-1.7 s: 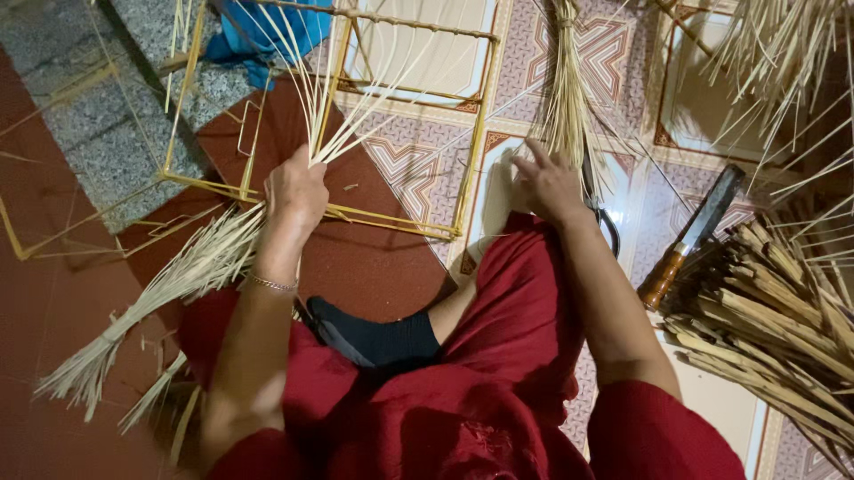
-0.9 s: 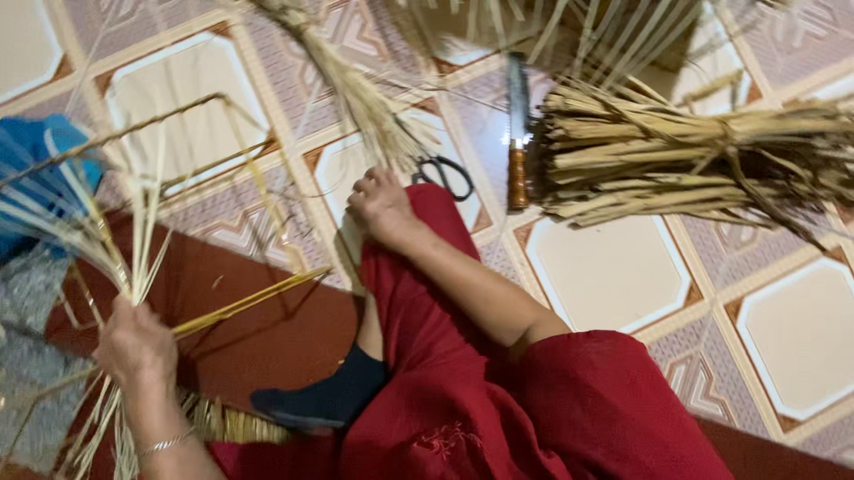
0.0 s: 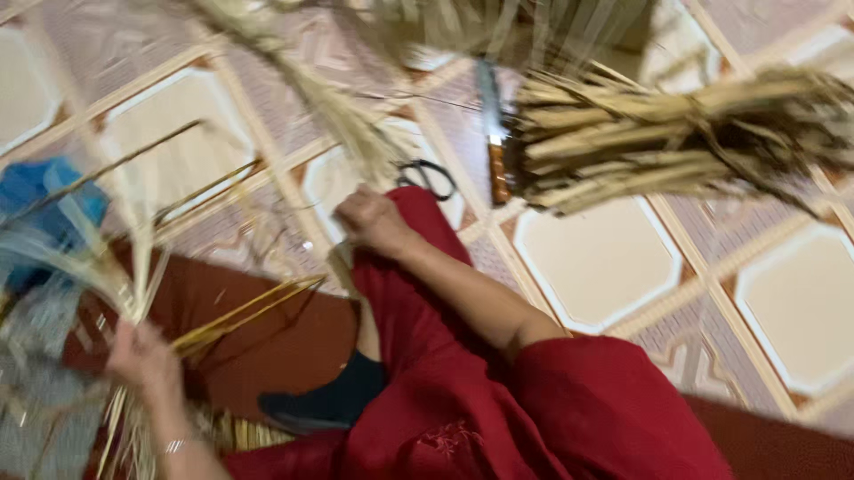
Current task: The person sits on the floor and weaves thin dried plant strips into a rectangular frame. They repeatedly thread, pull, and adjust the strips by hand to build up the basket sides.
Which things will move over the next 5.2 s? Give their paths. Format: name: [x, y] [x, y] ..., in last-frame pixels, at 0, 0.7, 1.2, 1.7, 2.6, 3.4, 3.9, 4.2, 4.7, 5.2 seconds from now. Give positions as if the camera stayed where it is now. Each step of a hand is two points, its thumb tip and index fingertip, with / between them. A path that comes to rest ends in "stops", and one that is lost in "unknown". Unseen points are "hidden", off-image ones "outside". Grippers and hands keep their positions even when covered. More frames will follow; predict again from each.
fanned bunch of thin pale strips: [135, 324] [147, 298] [158, 274] [129, 295] [119, 296] [77, 333] [74, 332] [70, 337] [95, 311] [102, 306]
flat tan binding strip: hidden hidden hidden hidden hidden hidden hidden [248, 427] [221, 451] [207, 448]
left hand: [135, 323]/[145, 315] [150, 289]/[147, 285] [149, 267]/[144, 267] [153, 280]/[122, 276] outside [234, 453]/[229, 448] [271, 434]/[273, 430] [249, 457]/[239, 453] [209, 468]/[205, 462] outside
right hand: [341, 220]/[342, 214] [321, 209]/[322, 208] [239, 210]/[222, 208] [131, 292]/[81, 306] [129, 274]/[122, 297] [80, 318]/[69, 339] [80, 313]/[65, 338] [71, 320]/[59, 343] [105, 294]/[102, 313] [108, 291]/[103, 310]

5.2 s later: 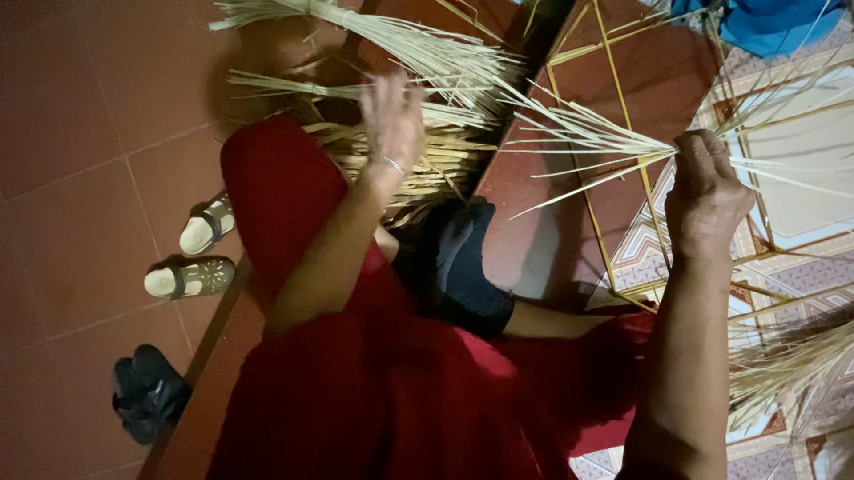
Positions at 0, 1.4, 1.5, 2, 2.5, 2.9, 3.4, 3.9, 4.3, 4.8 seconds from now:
fanned bunch of thin pale strips: [682, 149] [678, 156] [677, 156] [671, 155] [674, 161] [653, 151] [658, 150] [680, 151] [665, 156] [677, 157]
flat tan binding strip: [434, 167] [721, 88] [709, 90] [656, 128] [644, 150] [668, 173] [674, 146] [689, 134] [686, 116] [686, 142]
left hand: [415, 107]/[416, 88] [653, 47]/[689, 38] [650, 55]/[658, 54] [662, 110]/[651, 115] [634, 157]/[627, 142] [641, 154]/[637, 141] [653, 149]/[671, 122] [657, 155]/[688, 112] [708, 82]/[722, 87] [678, 149]/[682, 135]
right hand: [699, 158]/[678, 150] [695, 168]/[689, 143] [693, 171]/[687, 144] [682, 173]/[680, 144] [683, 171]/[706, 138] [682, 197]/[708, 173] [703, 170]/[708, 149] [702, 148]/[707, 139] [672, 153]/[680, 145] [688, 150]/[693, 143]

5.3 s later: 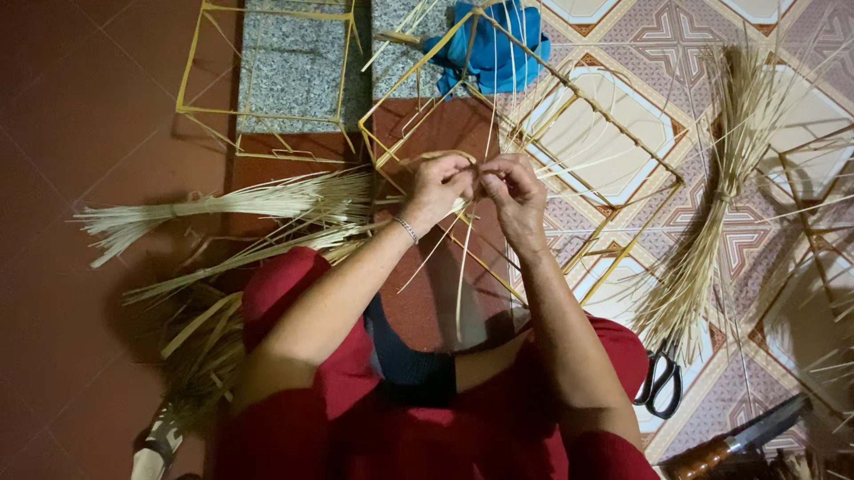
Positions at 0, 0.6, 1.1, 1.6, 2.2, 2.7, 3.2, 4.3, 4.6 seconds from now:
flat tan binding strip: [470, 163] [459, 156] [460, 139] [460, 136] [467, 135] [465, 143] [470, 147] [489, 158] [495, 161]
left hand: [470, 174]/[475, 169] [471, 175]/[478, 172] [470, 170]/[480, 142] [468, 186]/[474, 171] [466, 175]/[472, 173] [474, 184]/[477, 165] [458, 182]/[452, 187] [478, 165]/[479, 114] [466, 151]/[462, 153]
right hand: [484, 177]/[482, 170] [478, 176]/[480, 154] [474, 187]/[478, 156] [480, 176]/[484, 169] [482, 176]/[486, 168] [484, 177]/[485, 170] [496, 180]/[499, 182] [579, 219]/[584, 213] [742, 390]/[745, 386]

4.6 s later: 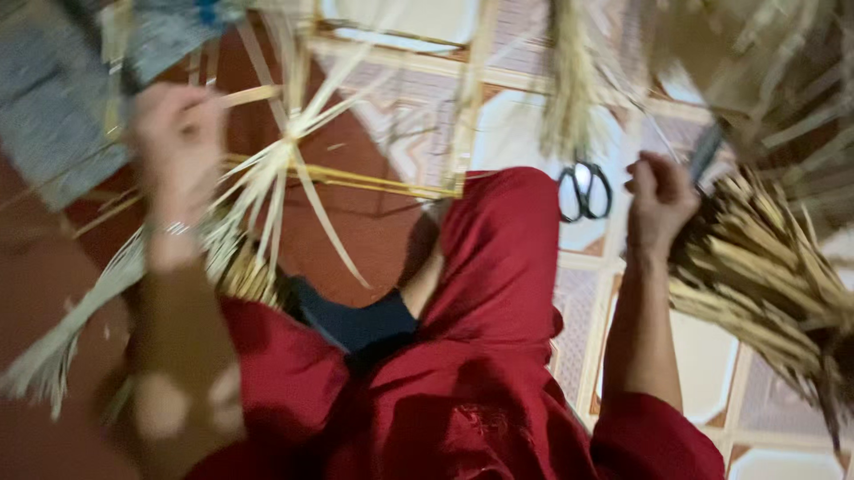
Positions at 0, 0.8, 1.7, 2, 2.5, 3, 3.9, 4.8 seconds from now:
fanned bunch of thin pale strips: [290, 140] [290, 140] [290, 140] [290, 140] [290, 140] [290, 140] [252, 165] [182, 183]
flat tan binding strip: [250, 95] [208, 128] [181, 132] [183, 134] [59, 131] hidden hidden hidden
black-handled scissors: [583, 184] [603, 240] [301, 216] [282, 212] [367, 217] [597, 203] [545, 250] [545, 250]
left hand: [208, 106]/[210, 109] [181, 123]/[173, 128] [159, 128]/[158, 129] [162, 129]/[159, 132] [29, 137]/[40, 146] [174, 187]/[170, 188] [263, 170]/[249, 181] [267, 177]/[263, 185]
right hand: [630, 166]/[631, 160] [581, 245]/[609, 231] [342, 181]/[286, 217] [298, 186]/[277, 212] [400, 211]/[382, 226] [585, 216]/[611, 198] [275, 138]/[280, 119] [264, 128]/[274, 126]

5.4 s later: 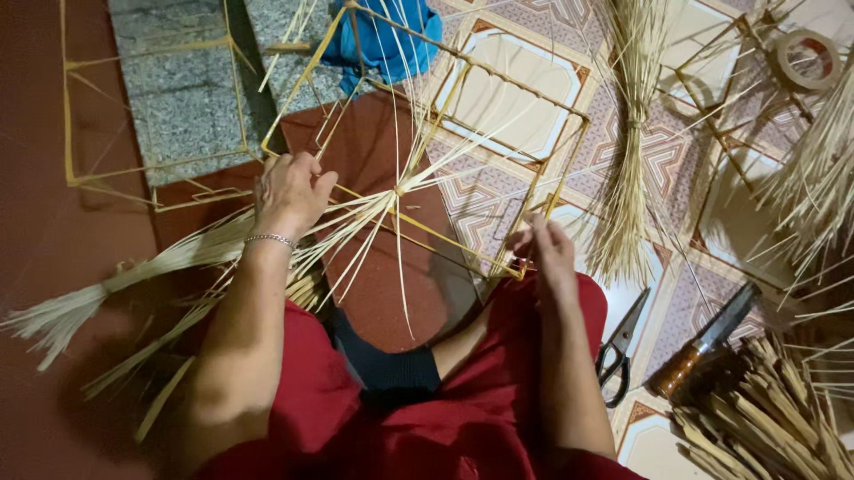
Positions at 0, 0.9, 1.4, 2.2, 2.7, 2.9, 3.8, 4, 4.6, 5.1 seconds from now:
yellow rectangular wire basket frame: [427, 140] [455, 120] [478, 109] [545, 130] [523, 124] [522, 140] [529, 156] [524, 151] [512, 140] [513, 141]
flat tan binding strip: [318, 157] hidden hidden hidden [394, 260] [393, 258] [438, 223] [448, 215] [434, 219] [441, 221]
left hand: [333, 176]/[316, 173] [319, 156]/[315, 149] [400, 194]/[397, 190] [395, 171]/[408, 153] [421, 218]/[423, 217] [426, 221]/[434, 221] [431, 210]/[430, 204] [432, 216]/[431, 209] [443, 219]/[433, 209] [440, 218]/[437, 215]
right hand: [537, 220]/[528, 219] [619, 112]/[604, 127] [716, 110]/[701, 112] [571, 240]/[598, 219] [608, 189]/[623, 166] [632, 220]/[638, 209] [559, 290]/[565, 285] [480, 247]/[484, 229] [446, 219]/[447, 210] [448, 218]/[447, 214]

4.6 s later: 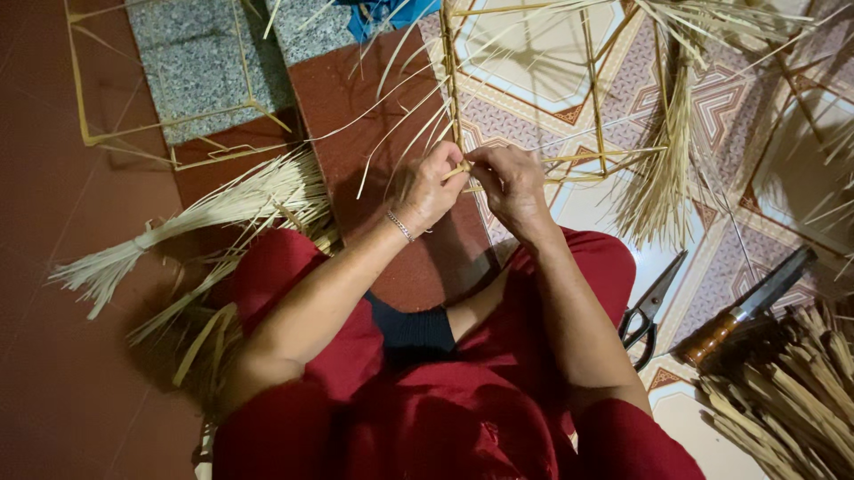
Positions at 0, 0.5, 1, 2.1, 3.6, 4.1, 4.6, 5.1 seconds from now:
yellow rectangular wire basket frame: [550, 73] [551, 74] [555, 60] [604, 55] [498, 68] [490, 68] [480, 54] [468, 67]
flat tan binding strip: [458, 169] [466, 172] [469, 179] [559, 216] [635, 176] [634, 177] [611, 186] [611, 186]
tied bundle of thin tan straw: [678, 107] [678, 107] [678, 107] [678, 107] [678, 107] [678, 107] [685, 79] [751, 129]
left hand: [468, 170]/[458, 159] [465, 169]/[461, 165] [456, 182]/[457, 179] [340, 77]/[347, 82] [327, 61]/[333, 54] [326, 78]/[325, 63] [339, 80]/[331, 70] [325, 61]/[315, 58]
right hand: [471, 169]/[472, 160] [473, 168]/[472, 164] [484, 188]/[493, 169] [612, 161]/[584, 182] [640, 157]/[645, 140] [666, 149]/[657, 131] [622, 183]/[632, 153] [699, 215]/[708, 210]

